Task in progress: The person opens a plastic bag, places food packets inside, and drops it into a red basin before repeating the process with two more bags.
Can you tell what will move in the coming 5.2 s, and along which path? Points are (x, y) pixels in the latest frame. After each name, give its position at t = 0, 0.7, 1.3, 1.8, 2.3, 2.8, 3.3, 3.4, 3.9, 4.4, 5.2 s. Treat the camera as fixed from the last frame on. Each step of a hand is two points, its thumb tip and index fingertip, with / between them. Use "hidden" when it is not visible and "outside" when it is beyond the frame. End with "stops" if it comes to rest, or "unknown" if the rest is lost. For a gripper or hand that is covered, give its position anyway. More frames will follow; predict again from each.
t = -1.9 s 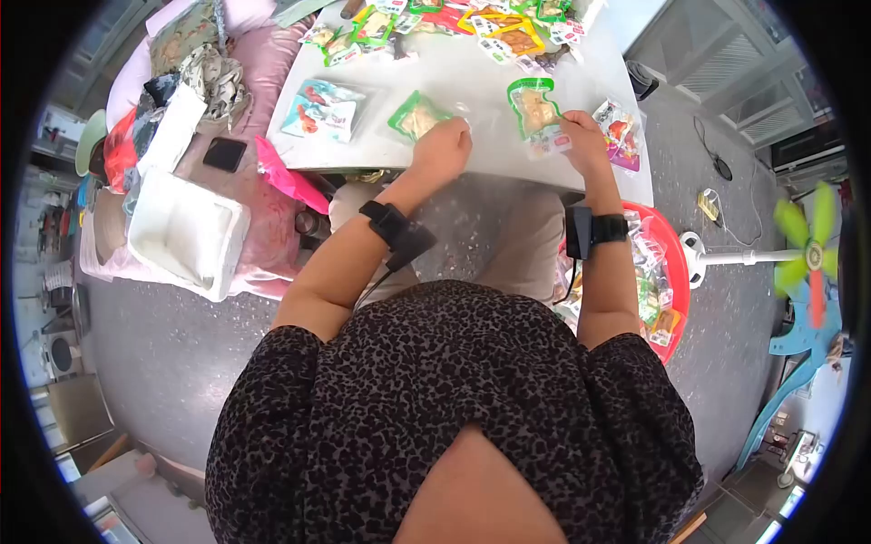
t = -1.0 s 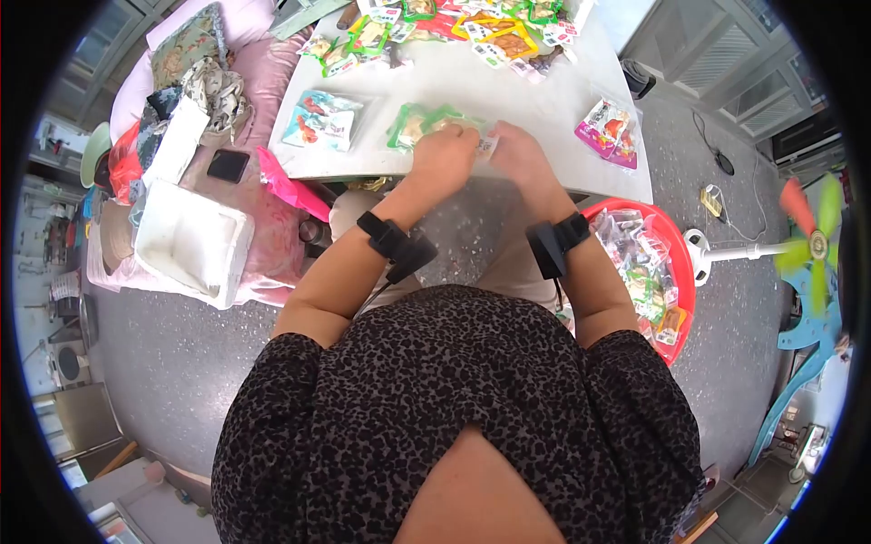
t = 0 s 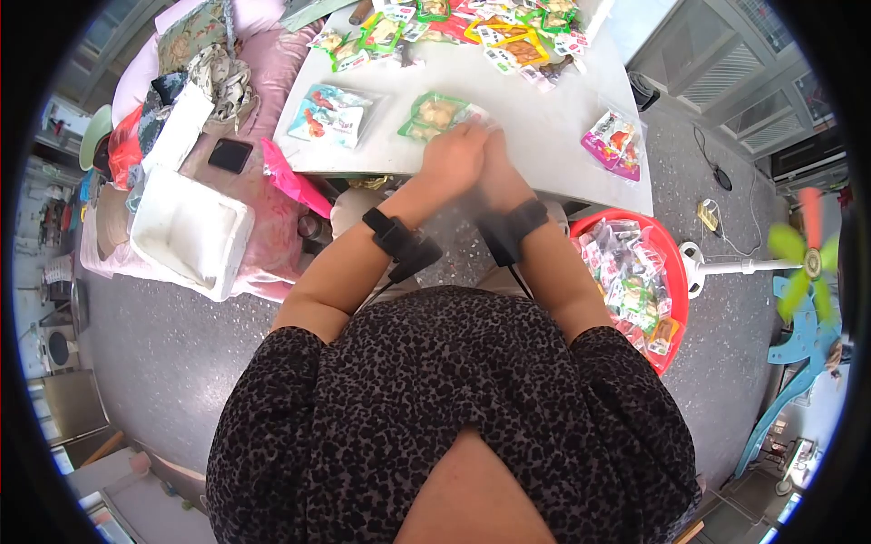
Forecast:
clear zip bag with green snack packets: (441, 120) (433, 121) (444, 125) (442, 134) (439, 151) (458, 163) (497, 250) (503, 253) (523, 261) (638, 297) (598, 294)
left hand: (479, 144)/(483, 126) (480, 143)/(480, 138) (469, 180)/(477, 157) (424, 115)/(426, 109) (412, 111)/(416, 109) (435, 133)/(441, 134) (474, 255)/(490, 198) (484, 272)/(500, 222) (502, 276)/(511, 247) (448, 208)/(449, 200) (413, 217)/(413, 209)
right hand: (476, 131)/(460, 126) (459, 136)/(448, 131) (513, 149)/(510, 145) (495, 132)/(509, 89) (485, 123)/(486, 123) (507, 158)/(506, 139) (504, 241)/(505, 233) (513, 244)/(510, 240) (533, 238)/(530, 238) (644, 307)/(645, 309) (577, 307)/(579, 305)

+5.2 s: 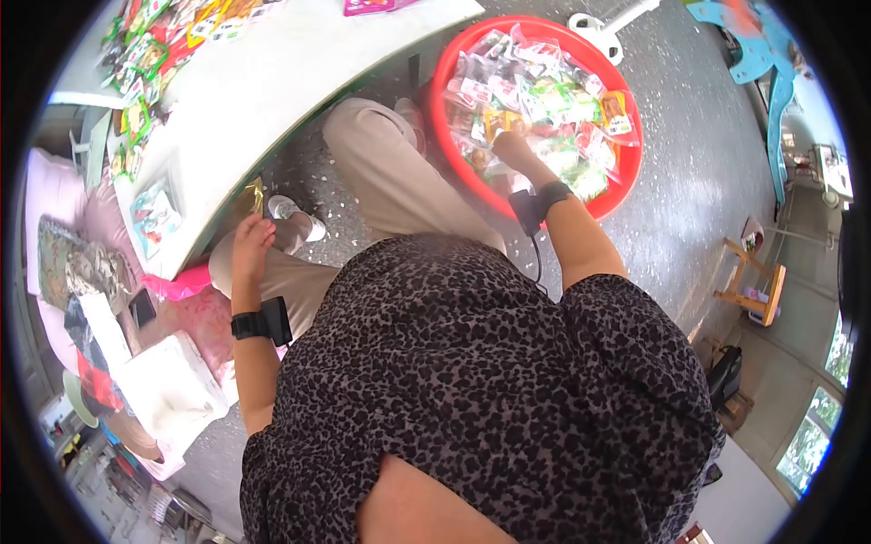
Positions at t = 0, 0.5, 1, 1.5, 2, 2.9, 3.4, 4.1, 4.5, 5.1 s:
clear zip bag: hidden hidden hidden hidden (183, 398) (225, 234) (240, 218) (217, 200) (174, 203) (191, 152)
left hand: (263, 222)/(262, 214) (225, 250)/(223, 240) (166, 378)/(158, 383) (184, 382)/(185, 383) (187, 389)/(191, 389) (203, 211)/(216, 209) (228, 205)/(220, 205) (204, 212)/(207, 207) (167, 227)/(152, 216) (211, 168)/(207, 164)
right hand: (495, 150)/(498, 147) (334, 102)/(334, 88) (324, 126)/(312, 114) (324, 128)/(312, 118) unknown

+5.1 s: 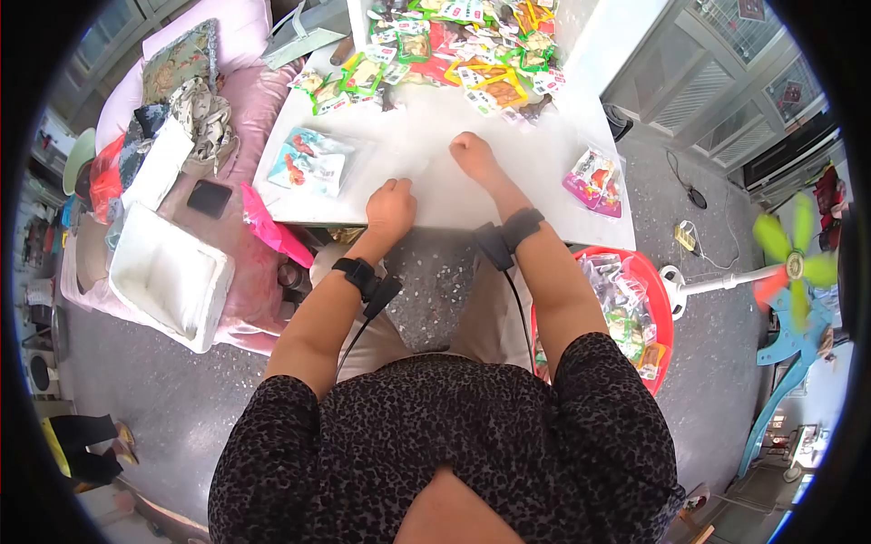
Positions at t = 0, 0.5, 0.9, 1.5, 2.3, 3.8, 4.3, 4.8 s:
clear zip bag: (406, 166) (380, 167) (383, 166) (383, 166) (381, 165) (386, 171) (384, 177) (377, 188)
yellow snack packet: (498, 94) (490, 95) (478, 118) (474, 171) (474, 171) (494, 192) (483, 198) (483, 193)
yellow snack packet: hidden (481, 85) (469, 107) (465, 154) stops
yellow snack packet: (474, 75) (474, 75) (474, 75) (474, 75) (447, 111) (447, 143) stops
right hand: (452, 147)/(453, 147) (485, 75)/(498, 63) (454, 104)/(464, 93) (460, 92)/(472, 86) (438, 113)/(456, 103) (487, 179)/(504, 151) (503, 169)/(509, 167) (478, 245)/(475, 247)

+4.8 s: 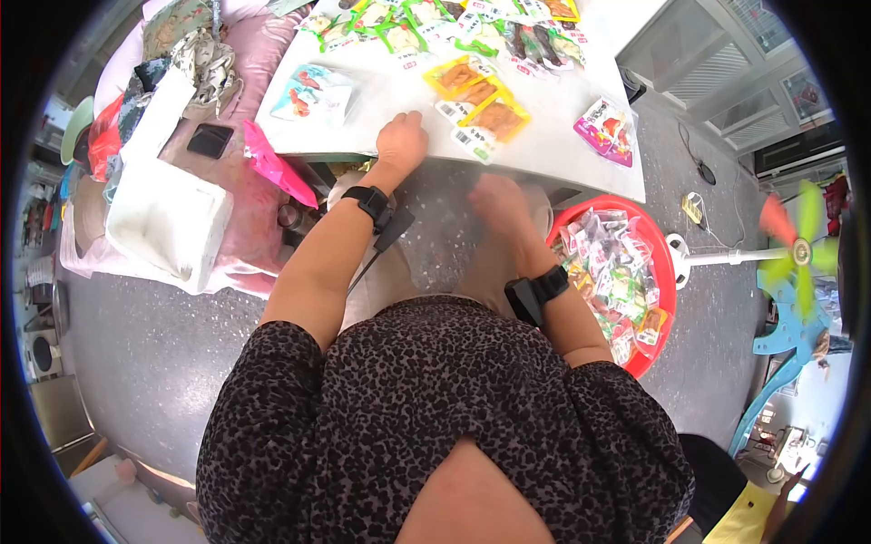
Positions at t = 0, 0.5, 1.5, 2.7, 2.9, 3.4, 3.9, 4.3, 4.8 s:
clear zip bag: (384, 117) (382, 152) (375, 164) (379, 166) (399, 152) (402, 142) (403, 137) (392, 125) (392, 123)
yellow snack packet: (493, 125) (493, 125) (514, 151) (487, 153) (469, 143) (457, 142) (404, 139) (385, 132) (385, 130)
left hand: (418, 130)/(417, 123) (434, 147)/(430, 145) (438, 156)/(434, 154) (445, 151)/(441, 147) (454, 145)/(451, 141) (441, 132)/(437, 131) (452, 133)/(448, 134) (436, 131)/(432, 132) (435, 138)/(430, 138)
right hand: (487, 175)/(483, 179) (498, 166)/(491, 169) (521, 172)/(526, 164) (510, 167)/(510, 149) (486, 159)/(488, 140) (469, 157)/(468, 139) (450, 146)/(442, 150) (464, 136)/(462, 134) (458, 130)/(468, 105)

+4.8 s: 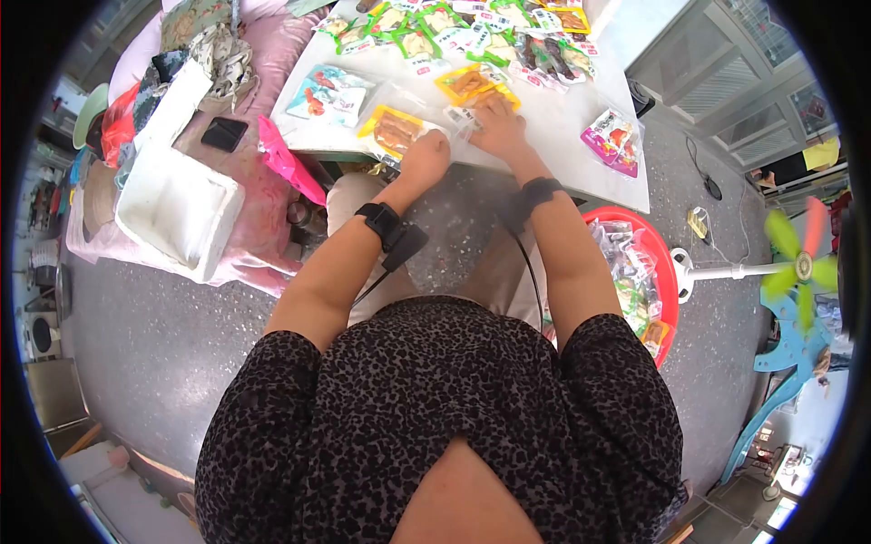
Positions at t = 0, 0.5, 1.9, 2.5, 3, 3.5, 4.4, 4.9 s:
yellow snack packet: (489, 107) (486, 103) (512, 146) (469, 147) (418, 140) (416, 119) hidden hidden
yellow snack packet: (470, 83) (470, 83) (470, 83) (470, 83) (470, 83) (470, 83) (456, 67) (512, 174)
left hand: (445, 142)/(440, 142) (443, 141)/(440, 141) (449, 136)/(448, 136) (464, 154)/(466, 149) (468, 154)/(461, 151) (460, 144)/(457, 143) (457, 152)/(454, 152) (457, 138)/(454, 140)
right hand: (468, 135)/(478, 111) (450, 122)/(469, 101) (531, 147)/(537, 142) (492, 146)/(491, 139) (474, 176)/(473, 170) (481, 130)/(480, 127) (474, 69)/(472, 68) (523, 148)/(518, 149)

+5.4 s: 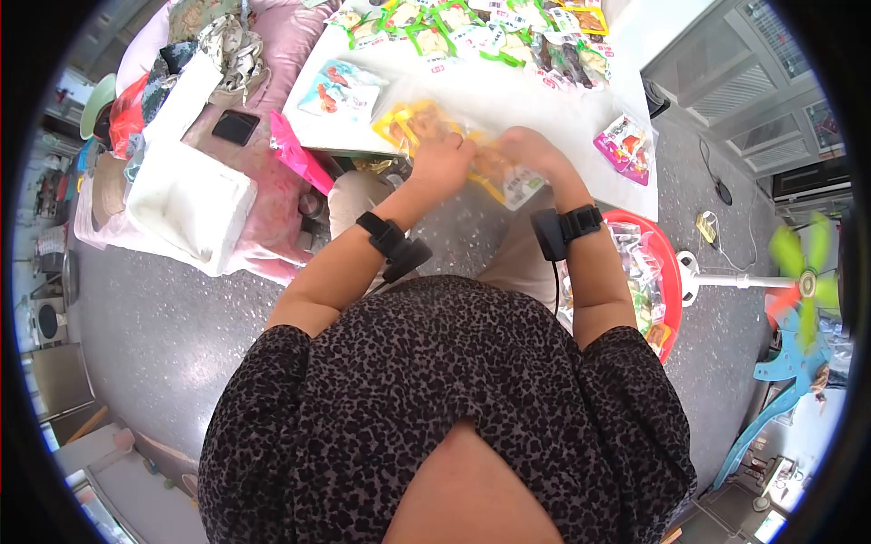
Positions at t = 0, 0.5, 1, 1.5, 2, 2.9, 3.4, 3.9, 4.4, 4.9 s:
clear zip bag: (426, 132) (429, 134) (425, 128) (427, 127) (430, 122) (537, 229) (635, 284) (637, 337) (621, 302) hidden
yellow snack packet: (501, 174) (426, 132) hidden hidden hidden hidden hidden hidden hidden hidden
left hand: (463, 159)/(462, 153) (473, 163)/(469, 156) (466, 155)/(461, 150) (469, 178)/(472, 152) (437, 141)/(448, 132) (531, 186)/(535, 189) (523, 202)/(529, 204) (433, 219)/(433, 219) (430, 216)/(432, 217) (381, 193)/(383, 191)
right hand: (501, 146)/(501, 150) (477, 170)/(474, 161) (458, 159)/(452, 158) (490, 151)/(489, 143) (501, 144)/(515, 116) (560, 218)/(563, 205) (656, 293)/(656, 291) (660, 342)/(658, 345) (596, 300)/(598, 296) (549, 204)/(552, 195)

